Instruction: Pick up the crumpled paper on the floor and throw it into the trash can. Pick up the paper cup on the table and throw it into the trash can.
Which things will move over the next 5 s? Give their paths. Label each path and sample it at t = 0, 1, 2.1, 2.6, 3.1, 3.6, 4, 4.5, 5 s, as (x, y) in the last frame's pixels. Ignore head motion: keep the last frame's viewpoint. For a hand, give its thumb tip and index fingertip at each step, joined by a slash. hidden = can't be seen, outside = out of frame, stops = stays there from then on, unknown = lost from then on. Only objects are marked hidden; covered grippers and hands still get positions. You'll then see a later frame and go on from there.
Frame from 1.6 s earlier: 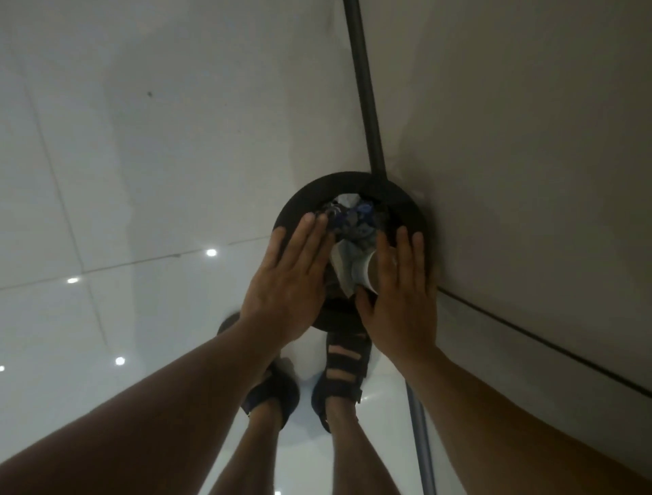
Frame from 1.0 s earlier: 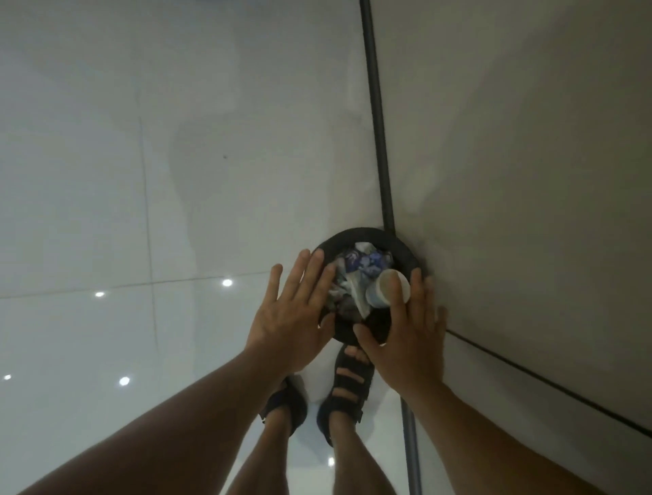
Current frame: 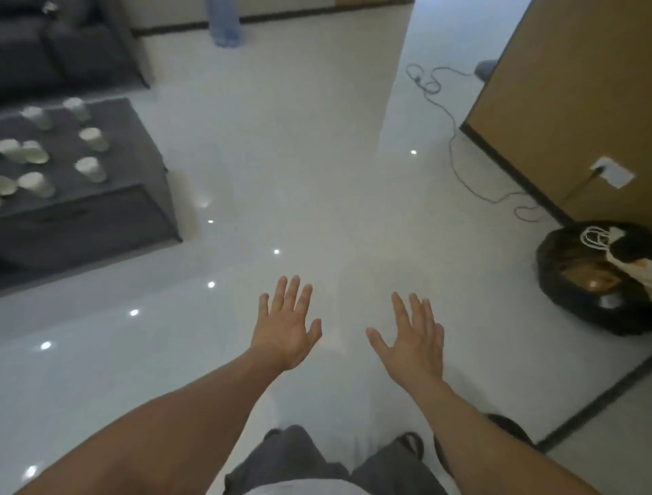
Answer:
blue and white paper cup: (91, 169) (91, 169) (91, 169) (36, 172) outside outside outside outside (119, 196)
blue and white paper cup: (37, 184) (37, 184) (37, 184) (37, 184) (26, 190) (15, 181) outside (41, 149) (150, 250)
left hand: (318, 316)/(306, 280) (0, 195)/outside (7, 157)/outside (15, 175)/(1, 167) outside outside outside outside (97, 208)/(125, 171)
right hand: (371, 327)/(399, 293) (38, 174)/(44, 146) (50, 163)/(54, 148) (20, 169)/(33, 161) (1, 183)/outside outside outside outside/(24, 119) (108, 243)/(149, 224)

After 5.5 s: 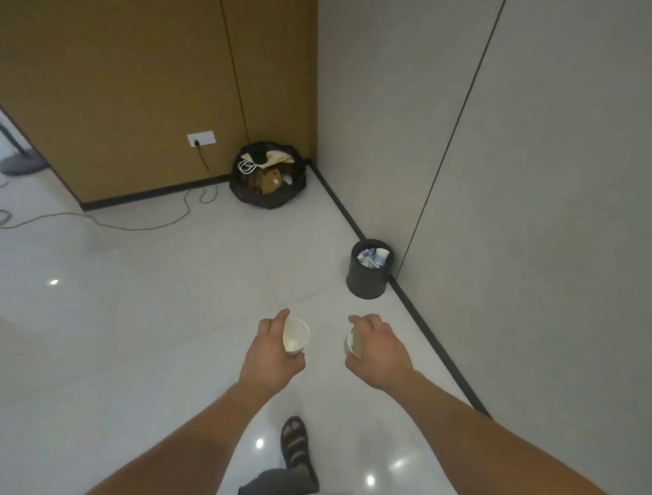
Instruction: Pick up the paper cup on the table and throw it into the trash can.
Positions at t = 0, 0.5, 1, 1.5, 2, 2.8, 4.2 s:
blue and white paper cup: (295, 335) (338, 240) (366, 201) (369, 212) (371, 254) (365, 237) hidden
blue and white paper cup: (352, 342) (385, 255) (396, 211) (388, 216) (383, 252) (380, 236) hidden
left hand: (304, 354)/(285, 310) (344, 252)/(333, 223) (371, 210)/(361, 189) (372, 219)/(366, 205) (372, 260)/(367, 247) (371, 245)/(360, 230) (285, 337)/(232, 361)
right hand: (347, 353)/(350, 314) (379, 258)/(388, 235) (392, 212)/(396, 198) (384, 217)/(390, 209) (378, 255)/(383, 245) (373, 246)/(381, 232) (283, 308)/(247, 288)

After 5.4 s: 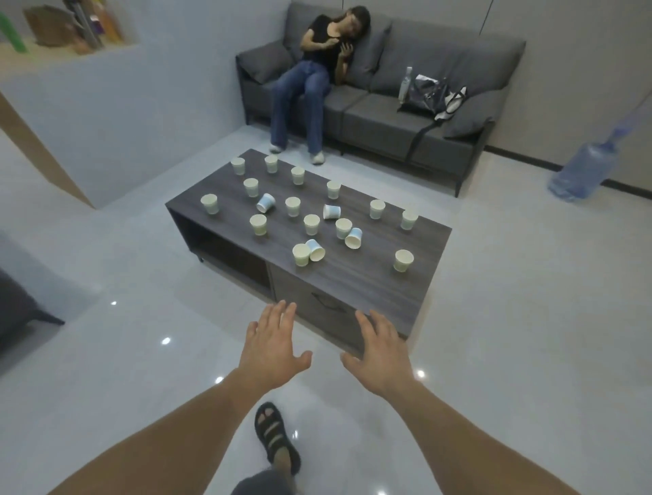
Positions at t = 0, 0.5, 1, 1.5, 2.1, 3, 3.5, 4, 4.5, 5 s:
blue and white paper cup: (301, 254) (301, 254) (301, 254) (290, 249) (275, 242) (273, 194) (339, 220) outside outside hidden
blue and white paper cup: (315, 250) (315, 250) (315, 250) (315, 250) (309, 253) (319, 220) (372, 275) outside outside hidden
left hand: (311, 347)/(290, 299) (278, 256)/(264, 221) (280, 238)/(267, 217) (282, 251)/(273, 235) (279, 245)/(272, 232) (273, 199)/(273, 185) (332, 226)/(348, 205) outside/(558, 488) outside unknown
right hand: (343, 349)/(361, 308) (301, 262)/(315, 233) (295, 244)/(294, 228) (286, 246)/(291, 237) (301, 249)/(313, 239) (308, 219)/(325, 211) (356, 267)/(388, 270) outside unknown

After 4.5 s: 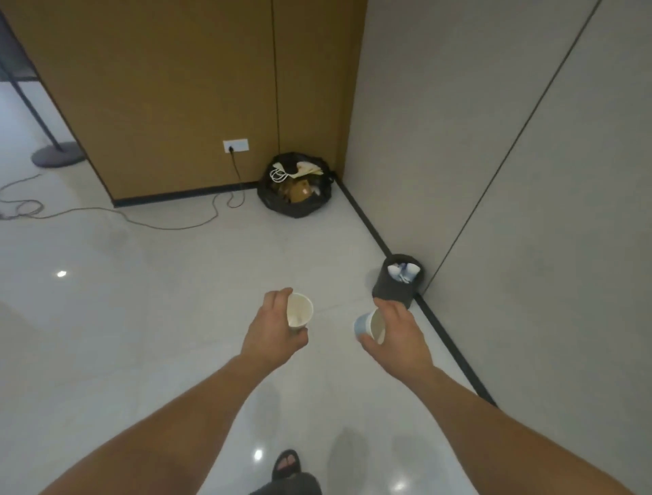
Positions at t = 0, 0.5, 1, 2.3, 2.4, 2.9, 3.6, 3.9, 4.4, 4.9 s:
blue and white paper cup: (298, 311) (380, 246) (411, 202) (401, 264) (401, 264) (401, 264) hidden hidden hidden hidden
blue and white paper cup: (371, 326) (425, 273) (445, 214) (412, 266) (412, 266) (412, 266) hidden hidden hidden hidden
left hand: (307, 331)/(289, 290) (383, 258)/(379, 231) (414, 211)/(408, 191) (404, 273)/(399, 263) (405, 273)/(400, 264) (398, 247)/(387, 238) (374, 200)/(353, 190) (377, 211)/(350, 204) (368, 319)/(332, 337) outside
right hand: (361, 334)/(375, 301) (416, 273)/(433, 256) (440, 215)/(450, 203) (408, 274)/(415, 261) (408, 277)/(415, 262) (407, 255)/(414, 241) (390, 205)/(385, 185) (386, 206)/(373, 183) (367, 291)/(336, 264) outside

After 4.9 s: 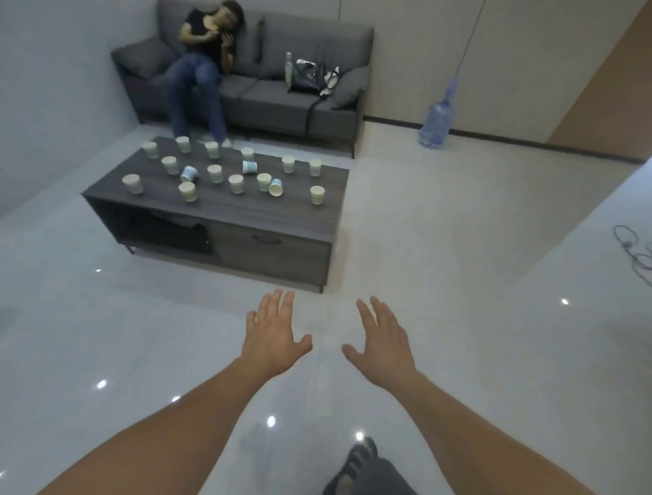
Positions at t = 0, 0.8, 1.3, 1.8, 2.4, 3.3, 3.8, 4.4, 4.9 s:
green and white paper cup: (317, 194) (317, 194) (317, 194) (317, 194) (271, 194) (251, 170) (262, 136) (314, 159) (368, 262)
blue and white paper cup: (276, 187) (276, 187) (276, 187) (276, 187) (276, 187) (285, 176) (288, 142) (315, 180) (352, 302)
left hand: (310, 332)/(287, 290) (272, 203)/(252, 179) (262, 167)/(251, 148) (277, 174)/(270, 162) (269, 189)/(266, 181) (254, 166)/(247, 156) (260, 134)/(261, 120) (302, 154)/(319, 138) (349, 257)/(385, 244)
right hand: (342, 340)/(363, 297) (299, 200)/(307, 177) (286, 172)/(297, 155) (304, 185)/(313, 176) (262, 177)/(269, 178) (279, 180)/(292, 177) (284, 146)/(295, 139) (307, 179)/(331, 178) (344, 296)/(376, 313)

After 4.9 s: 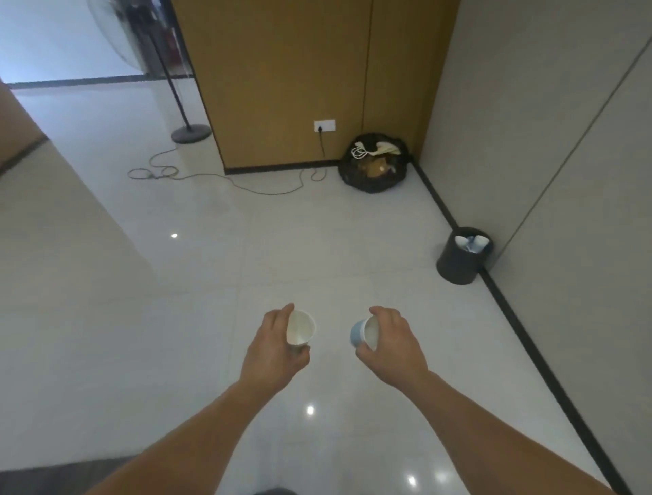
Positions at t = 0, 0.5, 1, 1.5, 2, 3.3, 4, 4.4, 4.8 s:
green and white paper cup: (300, 329) (400, 246) (473, 198) (498, 178) (483, 183) (471, 224) hidden hidden hidden
blue and white paper cup: (365, 333) (449, 263) (509, 218) (537, 187) (509, 191) (484, 230) hidden hidden hidden
left hand: (310, 346)/(290, 303) (405, 257)/(399, 224) (479, 206)/(474, 181) (503, 185)/(496, 166) (489, 188)/(482, 176) (475, 225)/(464, 218) (455, 155)/(436, 150) (461, 161)/(436, 158) (448, 192)/(423, 193)
right hand: (359, 343)/(371, 307) (444, 268)/(458, 248) (503, 220)/(516, 207) (532, 190)/(539, 182) (504, 192)/(512, 187) (478, 235)/(487, 221) (470, 171)/(471, 152) (470, 165)/(461, 146) (452, 187)/(433, 166)

